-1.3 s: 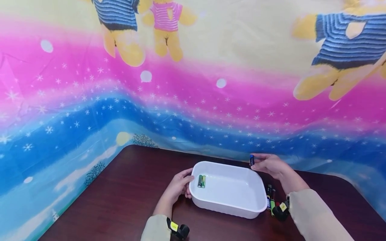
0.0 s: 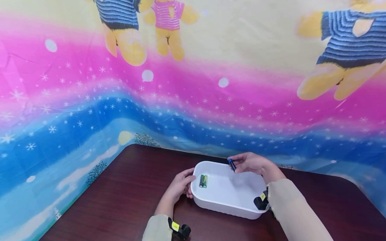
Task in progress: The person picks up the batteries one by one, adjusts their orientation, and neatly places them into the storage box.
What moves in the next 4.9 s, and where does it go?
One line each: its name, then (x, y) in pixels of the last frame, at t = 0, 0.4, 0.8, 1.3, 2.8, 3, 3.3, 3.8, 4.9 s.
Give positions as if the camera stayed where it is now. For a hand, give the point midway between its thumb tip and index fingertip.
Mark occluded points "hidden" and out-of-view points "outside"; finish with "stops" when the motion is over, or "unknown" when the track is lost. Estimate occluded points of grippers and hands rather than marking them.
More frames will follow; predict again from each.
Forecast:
blue and black battery: (232, 165) (226, 170) (223, 174) (214, 182) (209, 182) stops
right hand: (234, 165) (228, 171) (225, 175) (216, 183) (210, 184) (211, 183) (221, 174) (280, 191) (285, 212)

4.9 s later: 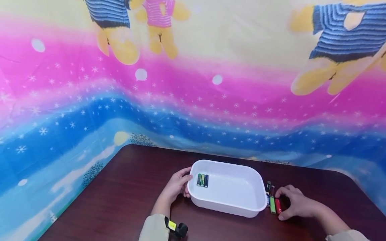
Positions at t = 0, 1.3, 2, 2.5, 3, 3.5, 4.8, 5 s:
red battery: (278, 206) (281, 174) (274, 168) (264, 161) (253, 156) (241, 154) (221, 173) (218, 180)
right hand: (281, 208) (281, 175) (274, 168) (264, 160) (253, 155) (242, 155) (222, 175) (220, 181)

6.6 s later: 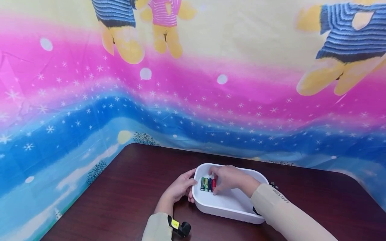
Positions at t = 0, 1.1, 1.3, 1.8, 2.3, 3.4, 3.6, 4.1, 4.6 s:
pink and black battery: (276, 192) (276, 192) (276, 192) (276, 192) (276, 189) (279, 189) (279, 189) (281, 180) (278, 170)
right hand: (213, 186) (229, 170) (246, 165) (277, 180) (279, 191) (281, 193) (281, 192) (284, 182) (280, 173)

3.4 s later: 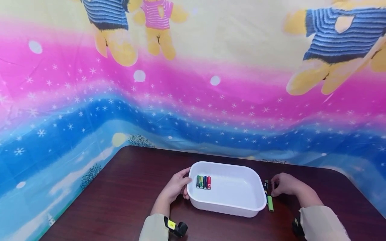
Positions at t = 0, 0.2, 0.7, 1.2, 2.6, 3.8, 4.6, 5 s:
pink and black battery: (273, 187) (273, 186) (275, 178) (271, 168) (254, 158) (233, 159) (223, 168) (218, 176)
right hand: (274, 190) (274, 190) (277, 179) (273, 170) (254, 159) (235, 159) (224, 169) (220, 178)

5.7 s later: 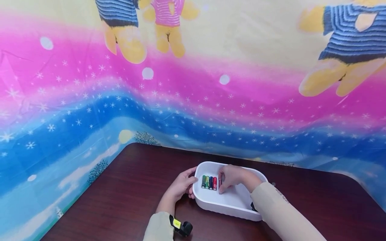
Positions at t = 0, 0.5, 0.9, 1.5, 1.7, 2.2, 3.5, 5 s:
light green battery: (278, 208) (278, 208) (278, 208) (278, 208) (278, 208) (278, 208) (278, 206) (276, 169)
right hand: (221, 187) (220, 186) (219, 186) (225, 170) (235, 164) (262, 170) (281, 208) (277, 171)

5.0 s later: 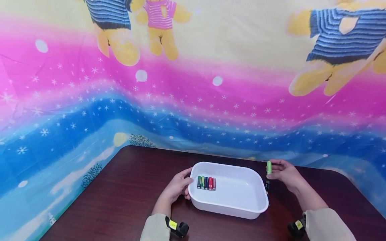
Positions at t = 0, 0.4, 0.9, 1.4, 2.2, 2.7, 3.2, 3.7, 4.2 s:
light green battery: (269, 167) (267, 166) (263, 164) (256, 162) (243, 154) (232, 158) (225, 167) (222, 174) (221, 184)
right hand: (270, 169) (267, 168) (264, 164) (257, 162) (243, 155) (233, 160) (227, 169) (224, 176) (222, 186)

